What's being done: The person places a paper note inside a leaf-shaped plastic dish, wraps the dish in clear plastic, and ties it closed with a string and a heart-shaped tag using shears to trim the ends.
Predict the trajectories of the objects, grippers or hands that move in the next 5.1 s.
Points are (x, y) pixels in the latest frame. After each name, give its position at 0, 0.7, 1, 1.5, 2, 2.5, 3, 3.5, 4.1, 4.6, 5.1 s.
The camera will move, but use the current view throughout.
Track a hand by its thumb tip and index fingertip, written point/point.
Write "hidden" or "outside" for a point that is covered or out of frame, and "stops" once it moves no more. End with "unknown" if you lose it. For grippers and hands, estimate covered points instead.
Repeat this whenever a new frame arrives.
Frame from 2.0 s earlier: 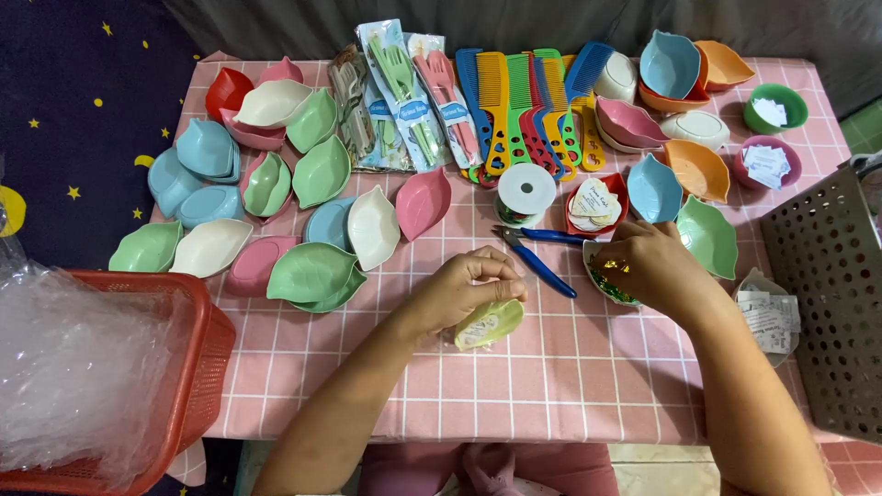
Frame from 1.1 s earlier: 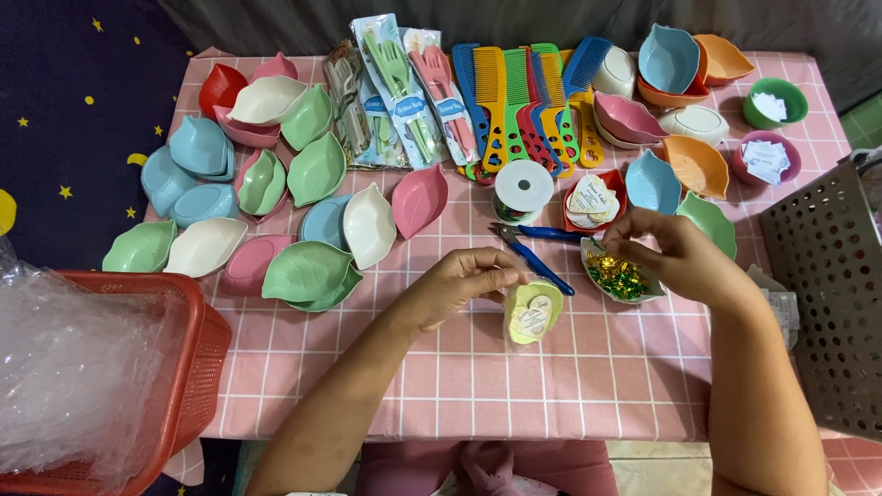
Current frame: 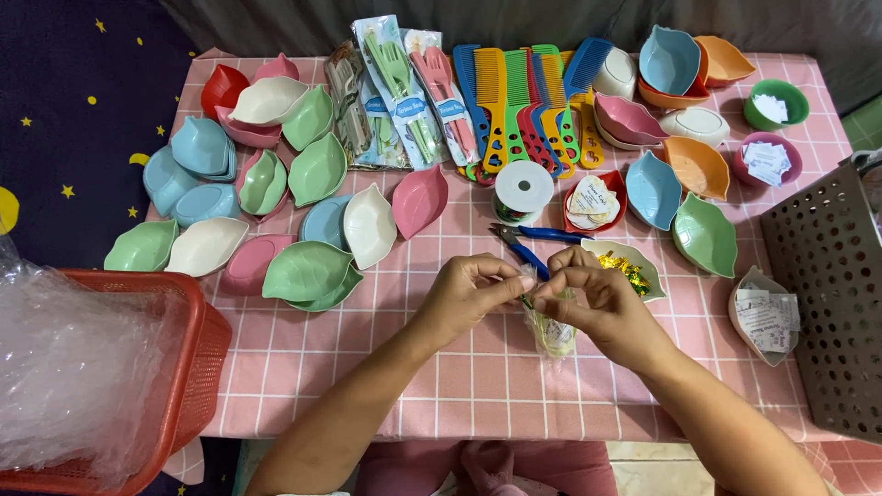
yellow-green leaf dish wrapped in plastic: (551, 328) (535, 312) (539, 315) (528, 299) (532, 312) (530, 302) (532, 306) (531, 300) (538, 308) (537, 303) (524, 291)
metallic twist tie: (528, 298) (539, 280) (542, 281) (534, 267) (539, 276) (536, 272) (542, 275) (543, 272) (552, 280) (551, 275) (547, 274)
left hand: (535, 282)/(533, 283) (535, 275)/(540, 274) (535, 277)/(540, 279) (523, 260)/(525, 267) (547, 286)/(535, 273) (529, 272)/(531, 241) (539, 277)/(531, 261) (533, 270)/(533, 263) (548, 282)/(547, 271) (546, 279)/(547, 268) (543, 276)/(541, 266)
right hand: (535, 311)/(538, 311) (543, 281)/(535, 283) (544, 277)/(536, 282) (549, 272)/(552, 265) (544, 273)/(548, 271) (542, 275)/(543, 273) (544, 278)/(544, 271) (548, 272)/(545, 268) (554, 279)/(551, 262) (555, 279)/(555, 262) (552, 277)/(549, 275)

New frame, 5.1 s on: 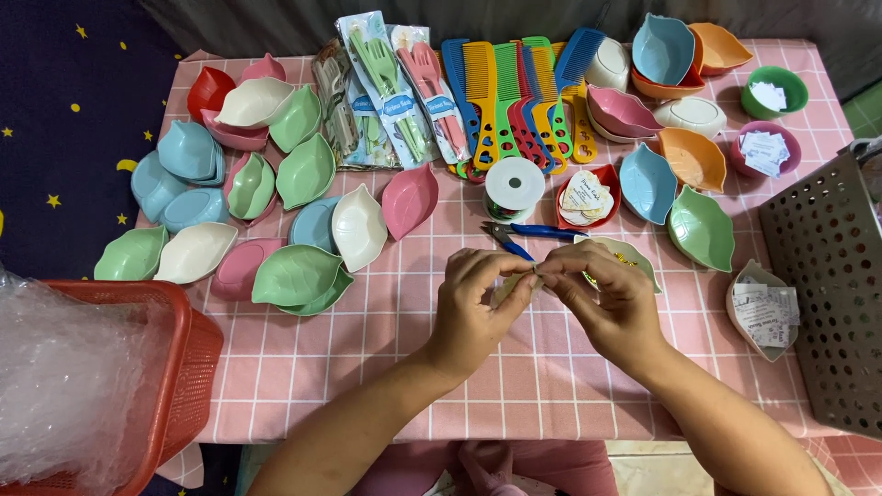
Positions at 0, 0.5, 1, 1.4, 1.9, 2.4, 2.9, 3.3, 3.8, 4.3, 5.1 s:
yellow-green leaf dish wrapped in plastic: (513, 291) (514, 288) (525, 285) (524, 303) (521, 297) (517, 302) (520, 296) (490, 281) (487, 290) (495, 273) (556, 267)
metallic twist tie: (536, 273) (539, 272) (515, 253) hidden hidden hidden hidden hidden hidden hidden hidden
left hand: (532, 276)/(529, 266) (540, 278)/(535, 265) (516, 255)/(517, 247) (516, 258)/(510, 250) (506, 249)/(498, 239) (504, 260)/(502, 240) (504, 252)/(502, 245) (477, 227)/(476, 237) (491, 240)/(488, 240) (453, 217)/(450, 225) (495, 244)/(496, 240)
right hand: (541, 276)/(537, 274) (535, 276)/(541, 260) (509, 305)/(512, 248) (504, 296)/(515, 263) (505, 290)/(520, 260) (499, 299)/(512, 267) (502, 291)/(517, 260) (521, 260)/(505, 258) (514, 276)/(517, 269) (510, 318)/(519, 236) (608, 285)/(622, 264)

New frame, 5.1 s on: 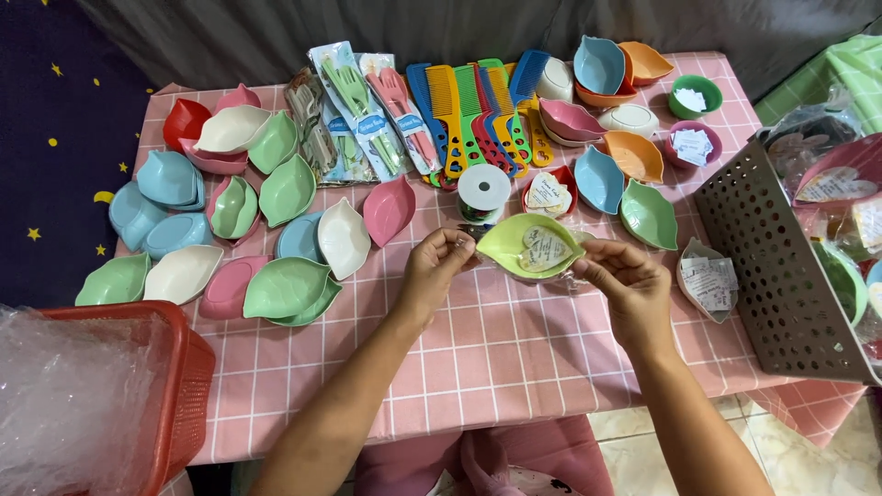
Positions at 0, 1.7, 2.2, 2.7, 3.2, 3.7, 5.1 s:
yellow-green leaf dish wrapped in plastic: (529, 247) outside outside outside hidden hidden hidden
left hand: (472, 241)/(472, 238) (429, 225)/(439, 224) (430, 226)/(442, 223) (434, 225)/(446, 224) (470, 240)/(477, 239) (232, 354)/(191, 359) (182, 443)/(152, 457)
right hand: (575, 267)/(585, 247) (867, 292)/outside unknown

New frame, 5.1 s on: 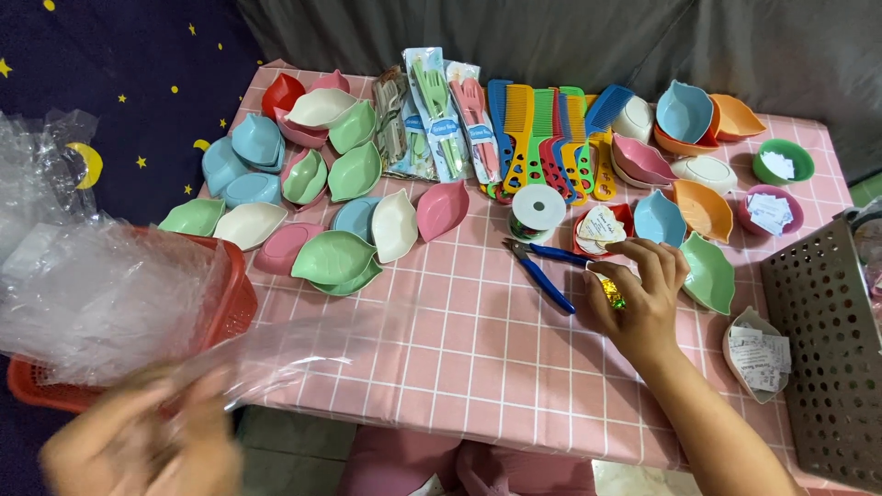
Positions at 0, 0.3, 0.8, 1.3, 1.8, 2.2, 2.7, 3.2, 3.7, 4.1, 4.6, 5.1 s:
orange leaf-shaped dish: (712, 118) (712, 118) (712, 118) (712, 118) (712, 118) (712, 118) (710, 114) (748, 109) (715, 115) (657, 139) (597, 179) (552, 218)
clear plastic bag: (283, 355) (413, 292) (453, 283) (486, 299) (511, 281) (519, 269) (510, 282) (516, 317) (518, 308) (513, 309) (509, 322) (511, 325)
left hand: (219, 367)/(193, 371) (378, 248)/(372, 244) (428, 219)/(427, 217) (474, 240)/(480, 234) (481, 252)/(484, 227) (497, 245)/(501, 240) (497, 259)/(505, 253) (497, 258)/(513, 256) (500, 254)/(509, 255) (500, 254)/(508, 260) (505, 261)/(511, 267) (511, 269)/(517, 273)
right hand: (590, 273)/(596, 269) (598, 264)/(604, 264) (615, 256)/(621, 254) (720, 221)/(720, 228) (801, 214)/(799, 203) (743, 162)/(733, 161) (732, 129)/(729, 125) (799, 124)/(800, 114) (739, 114)/(726, 122) (663, 169)/(682, 120) (642, 165)/(625, 147) (581, 190)/(582, 175)

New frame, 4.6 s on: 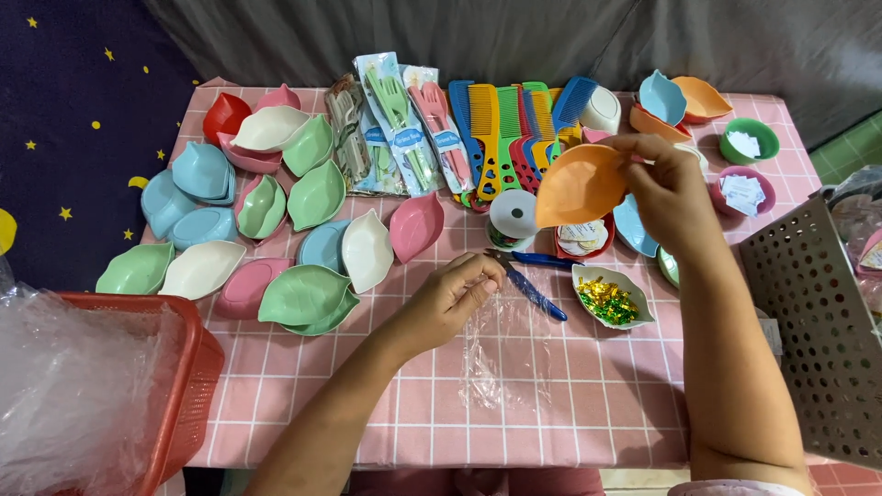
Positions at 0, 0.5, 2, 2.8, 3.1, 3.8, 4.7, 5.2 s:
orange leaf-shaped dish: (582, 186) (541, 236) (504, 272) (485, 285) (478, 294) (461, 300) (492, 283) (479, 277)
clear plastic bag: (506, 347) (508, 350) (446, 362) (433, 377) (428, 373) (443, 369) (480, 353) (477, 352)
left hand: (494, 283)/(501, 287) (501, 290)/(507, 292) (479, 299)/(480, 287) (472, 316)/(466, 288) (476, 296)/(468, 277) (457, 231)/(462, 264) (470, 262)/(483, 260) (456, 253)/(472, 254)
right hand: (623, 163)/(604, 146) (565, 197)/(564, 182) (525, 238)/(517, 232) (509, 259)/(509, 255) (503, 265)/(503, 260) (466, 330)/(455, 250) (511, 248)/(488, 234) (483, 299)/(482, 258)

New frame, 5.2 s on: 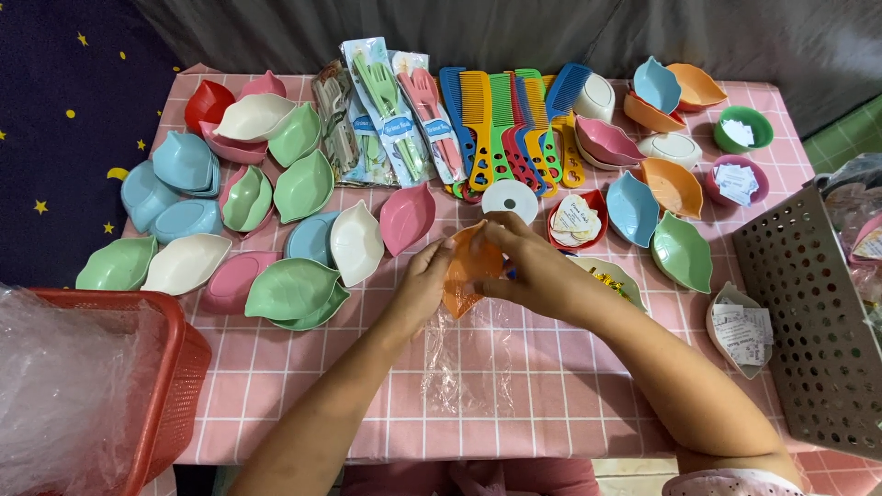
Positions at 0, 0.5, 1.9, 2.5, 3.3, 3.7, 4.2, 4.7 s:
orange leaf-shaped dish: (470, 269) (477, 254) (487, 260) (488, 263) (496, 280) (495, 269) stops
clear plastic bag: (469, 344) (467, 332) (458, 314) (454, 311) (471, 318) (472, 314) (479, 321) (467, 309)
heart-shaped paper tag: (575, 216) (575, 216) (572, 216) (588, 212) (516, 254) (501, 264) (500, 265) (486, 279)
left hand: (447, 245)/(463, 245) (451, 241)/(456, 238) (462, 250)/(474, 252) (463, 250)/(474, 257) (476, 257)/(490, 262) (465, 254)/(480, 253) (457, 252)/(471, 250) (470, 246)/(491, 239)
right hand: (474, 291)/(473, 249) (486, 250)/(489, 247) (570, 221)/(582, 198) (598, 195)/(600, 189) (526, 232)/(518, 228) (526, 240)/(527, 236) (522, 247)/(521, 249) (520, 247)/(524, 242)

